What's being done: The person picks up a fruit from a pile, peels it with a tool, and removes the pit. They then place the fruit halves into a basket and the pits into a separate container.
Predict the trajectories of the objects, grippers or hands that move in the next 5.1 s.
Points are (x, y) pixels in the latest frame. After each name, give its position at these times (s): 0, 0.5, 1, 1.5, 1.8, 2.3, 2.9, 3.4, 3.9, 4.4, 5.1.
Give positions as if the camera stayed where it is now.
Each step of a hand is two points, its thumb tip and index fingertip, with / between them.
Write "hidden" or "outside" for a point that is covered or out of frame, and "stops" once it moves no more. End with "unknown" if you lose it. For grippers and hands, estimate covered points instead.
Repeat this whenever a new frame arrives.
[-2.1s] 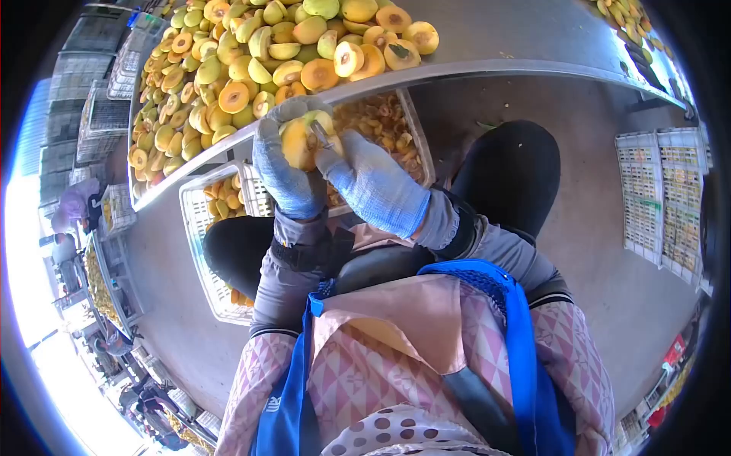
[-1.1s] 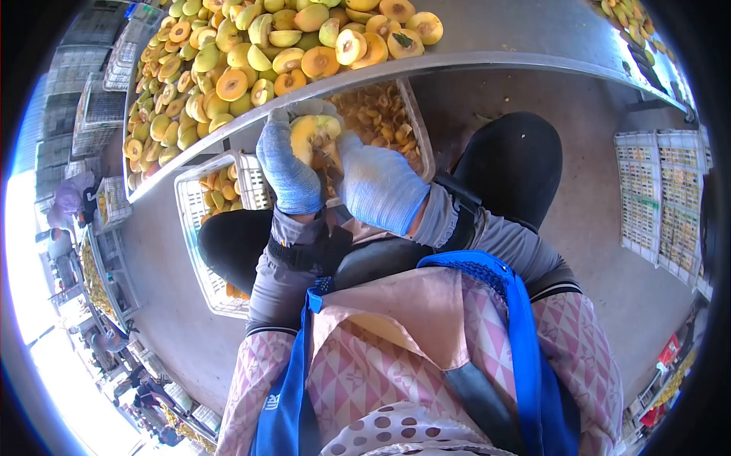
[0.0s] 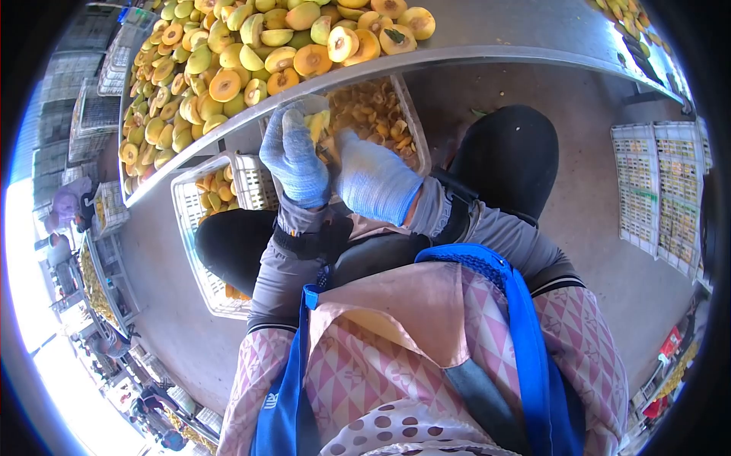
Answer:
wooden-handled pitting knife: (329, 150) (328, 155) (328, 158) (321, 167) (323, 166) (321, 164) (323, 167) (326, 167) (328, 165) (327, 167) (317, 177)
yellow peach half: (319, 130) (319, 133) (317, 135) (306, 148) (312, 146) (309, 142) (306, 146) (311, 143) stops
left hand: (305, 113)/(316, 105) (307, 114)/(318, 107) (294, 120)/(318, 113) (267, 130)/(305, 118) (288, 133)/(304, 116) (273, 119)/(312, 113) (273, 117)/(313, 114) (275, 117)/(316, 116) (287, 111)/(323, 114) (278, 108)/(321, 113) (291, 128)/(306, 117)
right hand: (341, 171)/(343, 151) (335, 175)/(335, 159) (325, 183)/(322, 170) (335, 187)/(336, 169) (321, 200)/(321, 184) (332, 186)/(337, 164) (319, 196)/(313, 184) (322, 196)/(319, 184) (318, 201)/(315, 194) (333, 184)/(337, 166) (318, 204)/(310, 196)

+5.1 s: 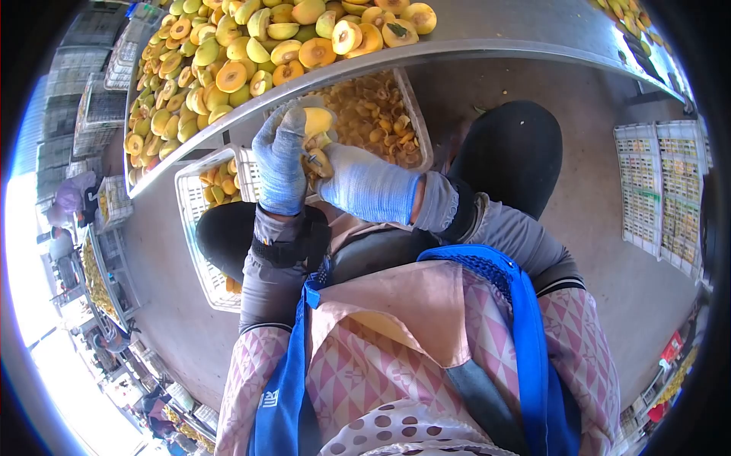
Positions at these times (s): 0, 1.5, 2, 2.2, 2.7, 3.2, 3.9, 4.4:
wooden-handled pitting knife: (319, 162) (332, 140) (338, 135) (340, 137) (322, 150) (325, 140) (309, 143) (303, 156)
yellow peach half: (316, 124) (307, 111) (206, 144) (137, 234) hidden hidden hidden hidden
peach pit with flesh: hidden hidden (329, 114) (332, 116) (312, 133) (318, 126) (301, 130) hidden
left hand: (294, 109)/(310, 102) (309, 100)/(305, 91) (172, 149)/(191, 122) (118, 244)/(124, 224) (192, 270)/(200, 267) (233, 171)/(227, 162) (219, 181)/(220, 179) (277, 142)/(279, 128)
right hand: (319, 188)/(312, 180) (329, 164)/(335, 146) (332, 156)/(331, 141) (332, 158)/(335, 145) (318, 168)/(323, 162) (321, 158)/(324, 152) (306, 162)/(311, 153) (301, 175)/(295, 146)

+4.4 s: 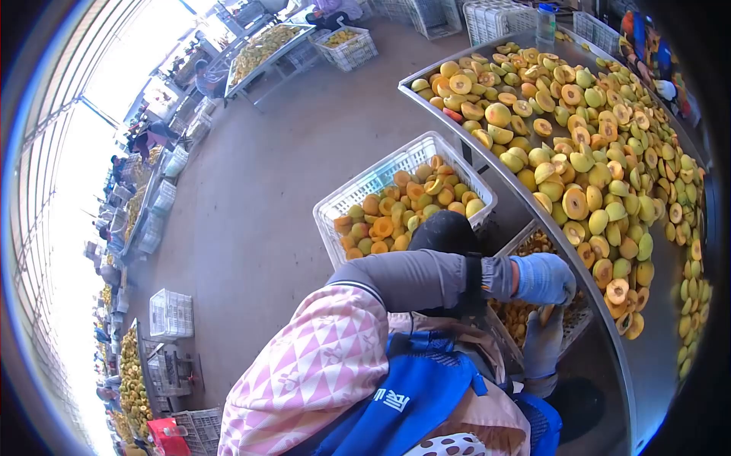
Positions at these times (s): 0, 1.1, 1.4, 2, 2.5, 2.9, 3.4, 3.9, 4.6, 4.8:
wooden-handled pitting knife: (546, 311) (565, 323) (579, 321) (607, 314) (607, 324) (595, 320) (592, 330) (576, 326) stops
yellow peach half: (574, 204) (574, 204) (574, 202) (590, 256) (582, 305) (585, 294) (590, 305) (575, 307) stops
left hand: (565, 302)/(569, 294) (583, 311)/(587, 305) (583, 214)/(587, 190) (599, 274)/(609, 256) (606, 308)/(606, 307) (608, 288)/(612, 290) (607, 320)/(611, 297) (611, 294)/(600, 314) (607, 295)/(596, 303) (609, 300)/(597, 308)
right hand: (534, 317)/(550, 300) (568, 322)/(578, 324) (573, 324)/(582, 324) (602, 321)/(596, 313) (602, 330)/(602, 319) (588, 328)/(585, 328) (587, 332)/(583, 328) (567, 332)/(574, 326) (570, 337)/(570, 323) (565, 335)/(568, 325)

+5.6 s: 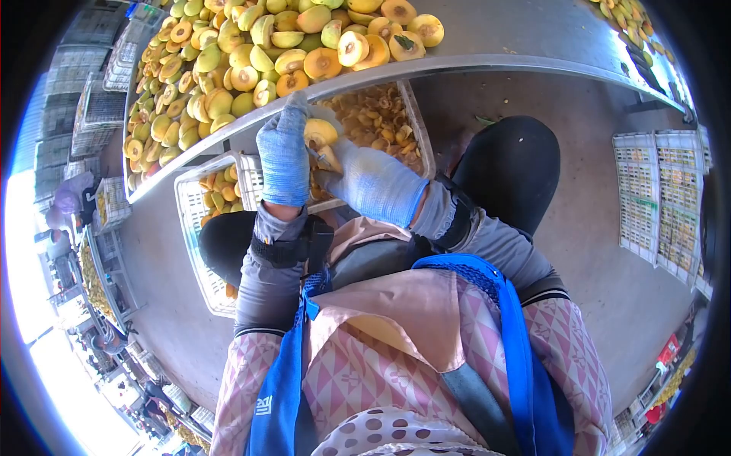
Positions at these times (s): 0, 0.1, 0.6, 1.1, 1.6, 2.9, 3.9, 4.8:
left hand: (298, 100)/(318, 110) (284, 95)/(313, 103) (289, 96)/(314, 105) (305, 104)/(327, 110) (290, 102)/(312, 110) (281, 104)/(304, 107) (307, 100)/(329, 106) (306, 103)/(325, 104)
right hand: (321, 179)/(330, 156) (326, 168)/(341, 146) (314, 174)/(323, 157) (346, 174)/(347, 161) (321, 177)/(334, 162) (315, 180)/(316, 160) (345, 174)/(353, 147) (333, 175)/(342, 154)

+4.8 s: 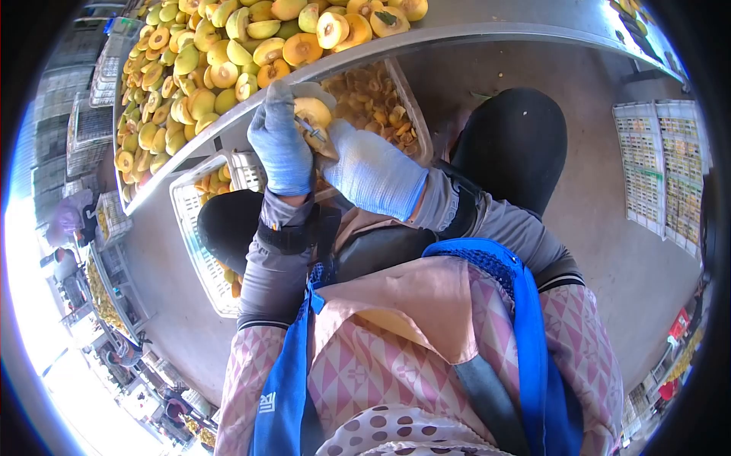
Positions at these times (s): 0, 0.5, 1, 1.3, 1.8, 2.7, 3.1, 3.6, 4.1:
wooden-handled pitting knife: (319, 140) (313, 141) (302, 154) (291, 161) (292, 168) (298, 167) (298, 165) (298, 161) (296, 159)
yellow peach half: (312, 115) (304, 119) (281, 145) (276, 148) (282, 150) (285, 138) stops
left hand: (283, 89)/(305, 89) (272, 92)/(303, 90) (259, 118)/(284, 108) (253, 133)/(265, 117) (264, 132)/(274, 117) (246, 118)/(276, 111) (250, 115)/(278, 107) (259, 116)/(276, 103) (252, 110)/(279, 104)
right hand: (321, 163)/(329, 139) (323, 161)/(332, 142) (307, 177)/(302, 164) (289, 196)/(287, 190) (301, 195)/(311, 173) (313, 186)/(315, 165) (317, 188)/(319, 163) (290, 186)/(295, 163) (294, 181)/(296, 189)

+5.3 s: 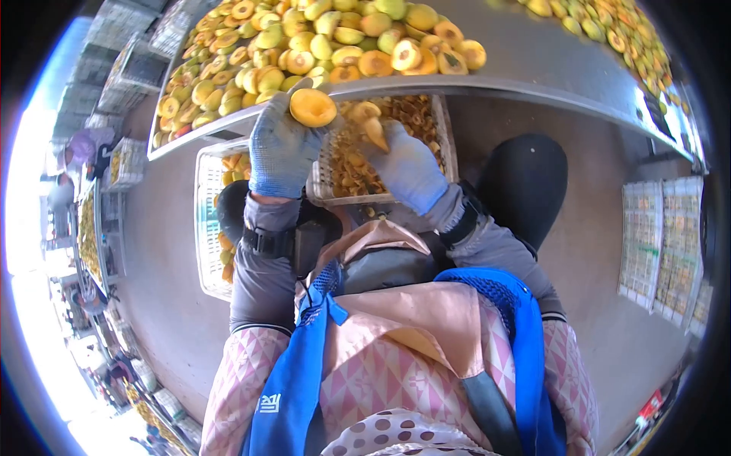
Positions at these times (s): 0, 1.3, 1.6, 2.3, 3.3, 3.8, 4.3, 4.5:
wooden-handled pitting knife: (375, 133) (358, 151) (343, 161) (371, 143) (430, 96) (416, 102) (387, 118) (383, 114)
pale peach half with pit: (407, 55) (407, 55) (407, 55) (407, 55) (404, 60) (389, 111) (349, 106) (357, 103)
peach pit with flesh: (364, 112) (346, 138) (330, 148) (357, 122) hidden hidden hidden hidden
left hand: (279, 99)/(307, 87) (255, 271)/(257, 270) (203, 191)/(203, 180) (358, 129)/(354, 121) (402, 61)/(408, 43) (397, 84)/(409, 92) (328, 81)/(353, 78) (335, 78)/(365, 77)
right hand: (368, 147)/(382, 134) (349, 164)/(365, 158) (342, 171)/(357, 156) (385, 147)/(386, 142) (425, 108)/(434, 97) (401, 114)/(414, 94) (381, 134)/(390, 125) (375, 129)/(381, 126)

